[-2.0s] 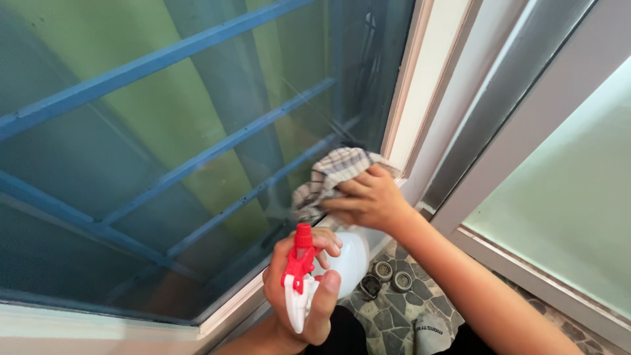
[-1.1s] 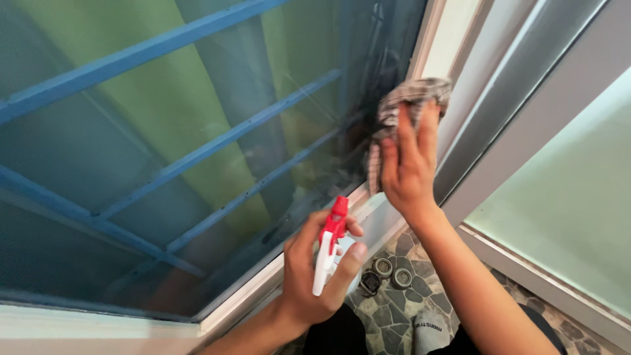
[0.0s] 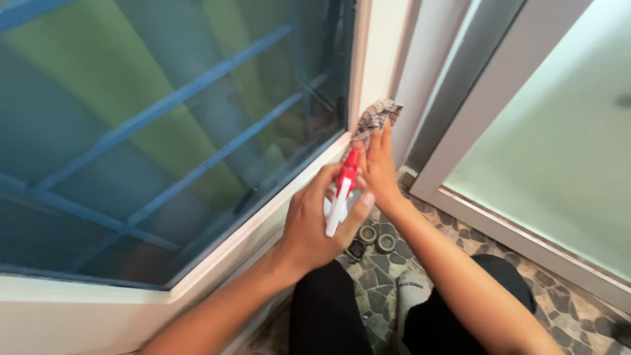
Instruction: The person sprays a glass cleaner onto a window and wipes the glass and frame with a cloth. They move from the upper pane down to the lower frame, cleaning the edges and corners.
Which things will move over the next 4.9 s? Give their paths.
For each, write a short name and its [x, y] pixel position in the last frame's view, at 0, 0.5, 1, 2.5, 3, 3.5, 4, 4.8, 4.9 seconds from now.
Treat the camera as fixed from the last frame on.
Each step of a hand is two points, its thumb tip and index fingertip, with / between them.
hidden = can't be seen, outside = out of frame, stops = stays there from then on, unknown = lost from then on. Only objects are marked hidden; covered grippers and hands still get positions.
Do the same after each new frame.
white spray bottle with red nozzle: [339, 201] [325, 171] [341, 181] [317, 232] [311, 239] [307, 244] [312, 249] [271, 281] [268, 282]
checkered cleaning cloth: [375, 122] [373, 123] [383, 119] [347, 145] [350, 140] [351, 152] [368, 147] [339, 168] [356, 154]
left hand: [367, 199]/[352, 175] [351, 160]/[341, 140] [369, 164]/[357, 152] [335, 203]/[326, 194] [328, 213]/[319, 202] [320, 216]/[312, 207] [325, 215]/[317, 213] [280, 250]/[271, 243] [280, 253]/[271, 242]
right hand: [357, 149]/[377, 123] [356, 140]/[369, 116] [380, 129]/[381, 127] [337, 171]/[345, 143] [343, 163]/[350, 136] [339, 170]/[352, 143] [368, 151]/[380, 132] [327, 187]/[335, 160] [337, 166]/[353, 139]

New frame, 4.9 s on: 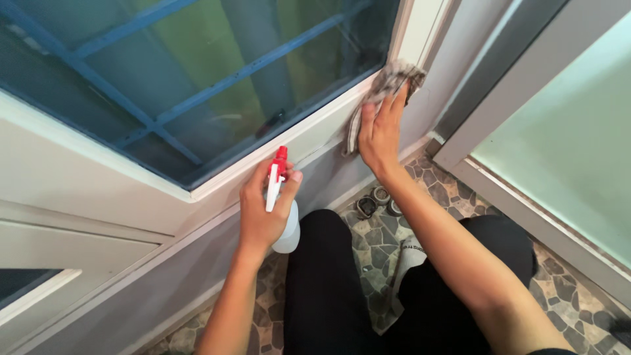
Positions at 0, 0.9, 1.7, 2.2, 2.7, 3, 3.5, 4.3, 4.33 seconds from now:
white spray bottle with red nozzle: [281, 200] [276, 198] [271, 199] [277, 194] [283, 191] [281, 189] [283, 183] stops
checkered cleaning cloth: [387, 93] [302, 139] [336, 108] [378, 86] [362, 93] [322, 125] [358, 102] [374, 84] [388, 78]
left hand: [296, 173]/[288, 163] [283, 182]/[278, 170] [278, 179]/[273, 167] [285, 176]/[280, 163] [292, 173]/[287, 162] [291, 171]/[286, 158] [292, 164]/[286, 152] stops
right hand: [365, 104]/[387, 77] [312, 156]/[298, 140] [334, 126]/[325, 109] [384, 84]/[423, 33] [350, 93]/[380, 73] [299, 160]/[310, 119] [350, 113]/[355, 87] [380, 103]/[363, 85] [383, 99]/[368, 82]

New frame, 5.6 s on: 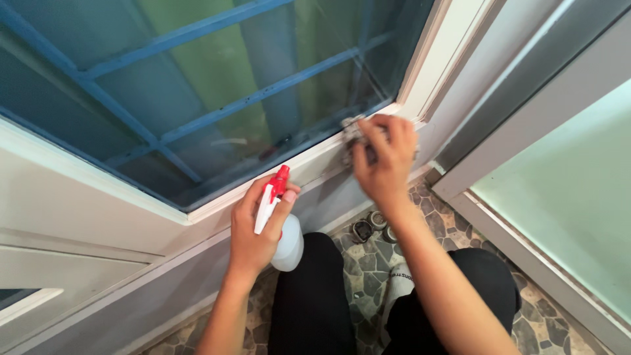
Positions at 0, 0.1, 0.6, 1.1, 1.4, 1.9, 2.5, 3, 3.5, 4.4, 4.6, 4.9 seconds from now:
white spray bottle with red nozzle: [279, 219] [277, 219] [280, 217] [278, 217] [277, 216] [276, 217] [276, 219] [283, 216] [289, 214] [345, 197] [345, 208] [347, 201]
checkered cleaning cloth: [365, 138] [375, 134] [362, 139] [382, 138] [370, 144] [377, 144] [382, 144] [323, 171] [337, 168] [398, 129] [404, 127] [399, 109]
left hand: [291, 193]/[288, 180] [292, 195]/[289, 181] [290, 193]/[289, 182] [292, 194]/[289, 181] [291, 194]/[288, 180] [291, 194]/[287, 181] [293, 195]/[289, 183] [293, 192]/[289, 181] [298, 191]/[290, 184] [364, 179]/[345, 156] [365, 184]/[346, 161] [372, 180]/[351, 156]
right hand: [359, 143]/[359, 123] [368, 136]/[370, 117] [358, 146]/[361, 129] [379, 132]/[383, 120] [365, 143]/[367, 131] [375, 141]/[376, 130] [381, 133]/[381, 122] [329, 171]/[327, 153] [341, 167]/[341, 146] [389, 135]/[411, 116] [410, 119]/[426, 103] [387, 120]/[422, 97]

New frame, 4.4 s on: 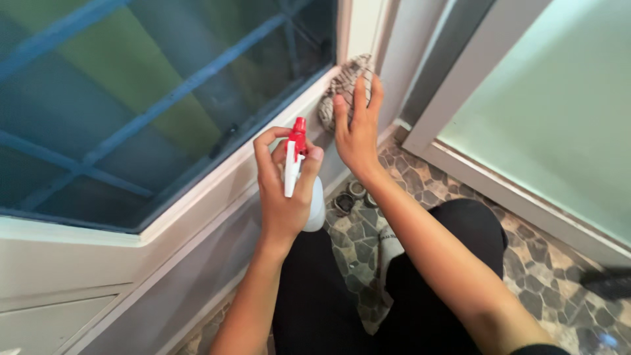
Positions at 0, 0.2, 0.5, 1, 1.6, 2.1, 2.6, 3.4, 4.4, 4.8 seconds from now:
white spray bottle with red nozzle: [301, 176] [303, 187] [303, 180] [320, 182] [311, 184] [306, 185] [297, 185] [286, 199] [156, 325] outside
checkered cleaning cloth: [345, 92] [349, 88] [341, 70] [336, 67] [353, 64] [352, 72] [355, 73] [305, 116] [303, 93] [173, 47]
left hand: [315, 153]/[290, 133] [317, 158]/[292, 138] [322, 152]/[296, 131] [338, 152]/[316, 131] [330, 152]/[308, 130] [326, 152]/[307, 132] [315, 150]/[299, 137] [300, 170]/[285, 160] [166, 278]/[154, 273] outside
right hand: [337, 100]/[355, 75] [354, 79]/[366, 57] [332, 85]/[361, 52] [335, 81]/[365, 45] [337, 88]/[367, 54] [336, 101]/[360, 66] [340, 94]/[363, 62] [317, 146]/[308, 131] [305, 115]/[310, 94] [175, 93]/[167, 55]

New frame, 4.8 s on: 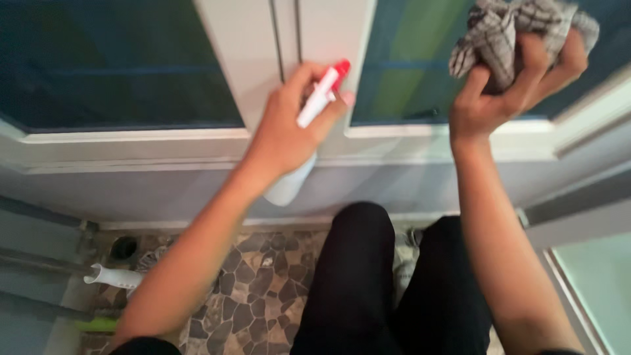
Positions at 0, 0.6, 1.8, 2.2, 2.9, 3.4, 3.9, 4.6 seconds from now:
white spray bottle with red nozzle: [306, 133] [333, 204] [309, 202] [299, 161] [274, 170] [283, 177] [332, 191] [426, 186]
checkered cleaning cloth: [518, 39] [498, 139] [472, 154] [374, 132] [354, 144] [359, 70] [446, 153] [573, 162]
left hand: [349, 97]/[334, 85] [363, 185]/[356, 174] [334, 180]/[326, 174] [328, 136]/[316, 140] [297, 151]/[288, 141] [301, 153]/[293, 145] [352, 172]/[345, 162] [462, 177]/[451, 167]
right hand: [480, 65]/[511, 41] [483, 154]/[495, 141] [464, 167]/[480, 156] [373, 151]/[384, 135] [344, 155]/[328, 146] [333, 109]/[334, 88] [439, 171]/[433, 162] [555, 174]/[560, 164]

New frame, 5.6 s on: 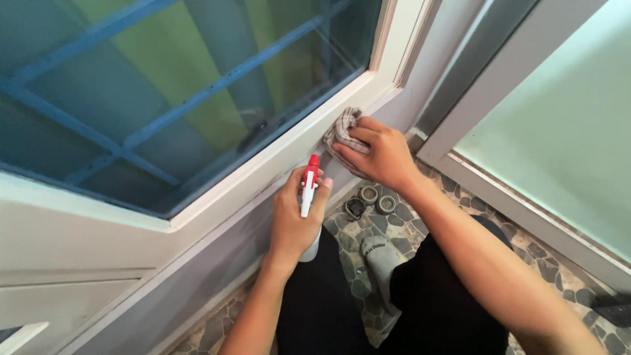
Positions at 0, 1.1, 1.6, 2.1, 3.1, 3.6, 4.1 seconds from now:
white spray bottle with red nozzle: [309, 207] [339, 170] [324, 177] [309, 196] [275, 236] [251, 256] [247, 257]
checkered cleaning cloth: [345, 135] [436, 51] [352, 94] [387, 81] [298, 145] [374, 96] [295, 137]
left hand: [329, 183]/[321, 172] [367, 138]/[356, 140] [346, 147]/[336, 144] [327, 168]/[319, 163] [281, 208]/[274, 202] [255, 227]/[248, 220] [253, 229]/[246, 222]
right hand: [340, 144]/[350, 134] [419, 69]/[441, 51] [345, 123]/[363, 90] [371, 94]/[391, 78] [299, 183]/[284, 170] [352, 115]/[368, 94] [298, 165]/[285, 150]

